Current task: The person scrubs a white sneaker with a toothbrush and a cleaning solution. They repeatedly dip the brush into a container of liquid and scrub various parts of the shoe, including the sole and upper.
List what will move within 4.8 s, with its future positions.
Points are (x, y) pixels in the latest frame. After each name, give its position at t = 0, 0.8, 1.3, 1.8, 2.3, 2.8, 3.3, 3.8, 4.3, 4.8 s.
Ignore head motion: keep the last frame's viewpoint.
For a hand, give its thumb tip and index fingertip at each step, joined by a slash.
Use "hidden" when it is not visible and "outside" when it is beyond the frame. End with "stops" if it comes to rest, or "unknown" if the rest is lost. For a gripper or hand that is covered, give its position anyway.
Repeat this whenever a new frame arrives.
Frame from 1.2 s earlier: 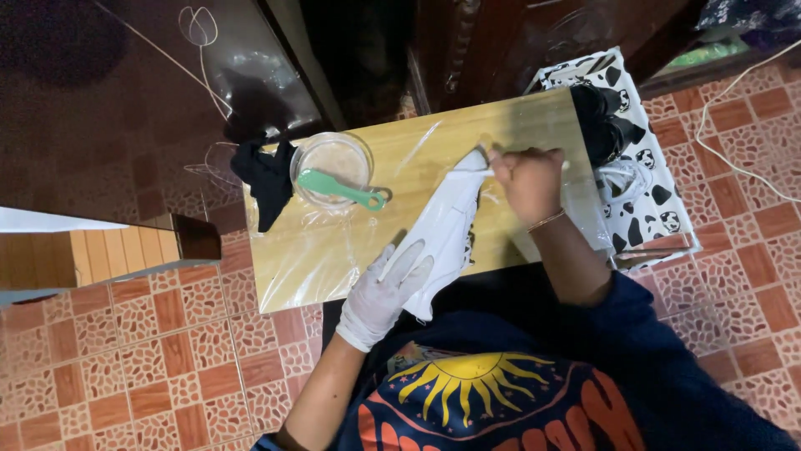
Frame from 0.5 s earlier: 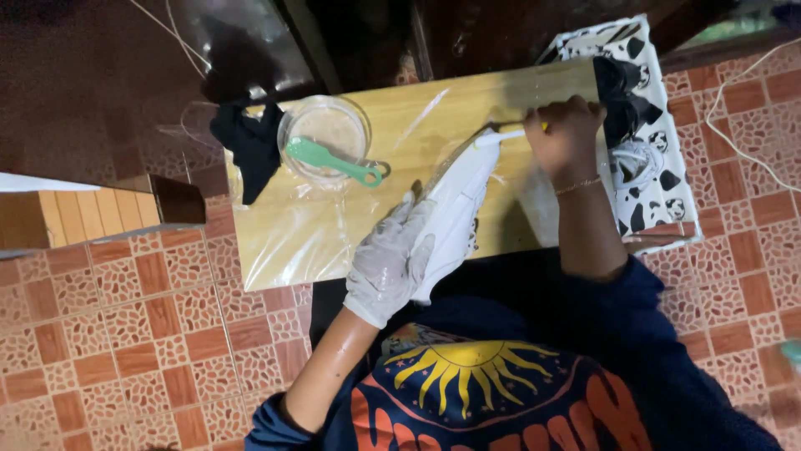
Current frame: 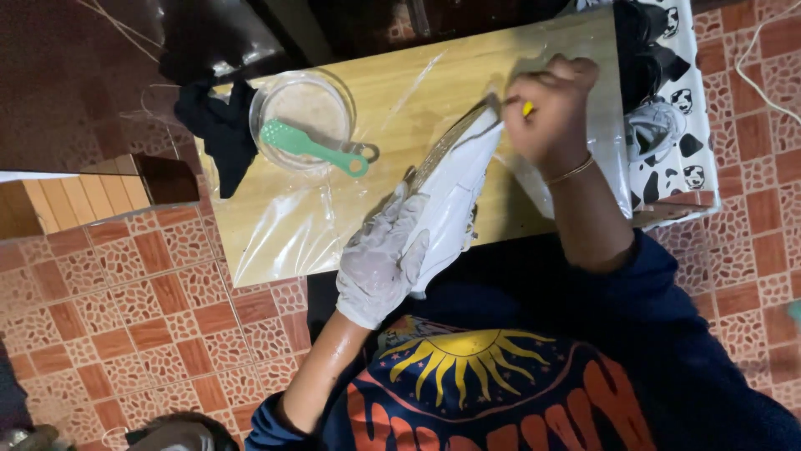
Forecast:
white sneaker: (448, 198) (448, 186) (449, 191) (448, 189) (444, 196) (438, 197) stops
white and yellow toothbrush: (519, 113) (545, 97) (519, 110) (505, 121) (519, 136) (544, 131) (535, 126) (509, 127) (507, 127) (560, 124)
left hand: (422, 235)/(419, 197) (419, 239)/(415, 195) (419, 232)/(416, 197) (421, 226)/(421, 192) (409, 220)/(405, 185) stops
right hand: (519, 93)/(509, 99) (546, 94)/(535, 97) (523, 100)/(513, 104) (504, 107)/(504, 117) (535, 113)/(536, 124) (540, 113)/(533, 123) (536, 109)/(534, 119) (509, 118)/(507, 128) (512, 116)/(507, 127) (556, 118)/(553, 125)

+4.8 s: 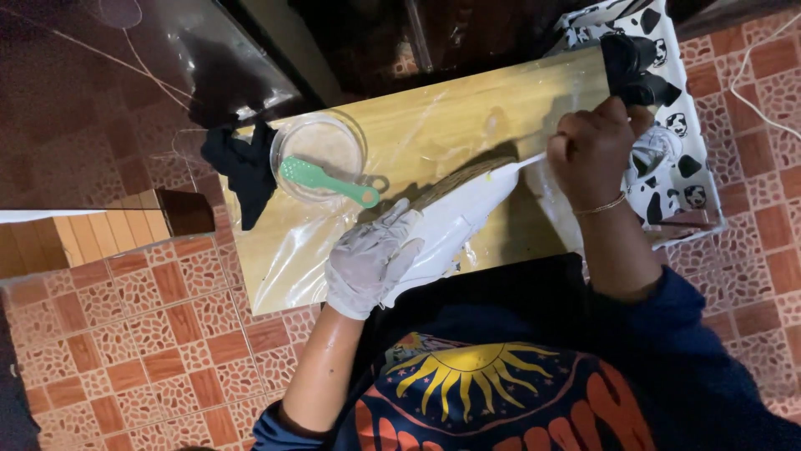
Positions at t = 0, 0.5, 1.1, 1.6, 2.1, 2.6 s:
white and yellow toothbrush: (561, 150) (515, 162) (528, 152) (538, 156) (550, 163) (560, 149)
right hand: (557, 145)/(554, 152) (528, 149)/(526, 161) (527, 143)/(525, 153) (538, 143)/(540, 151) (556, 155)/(554, 161) (561, 138)/(558, 143)

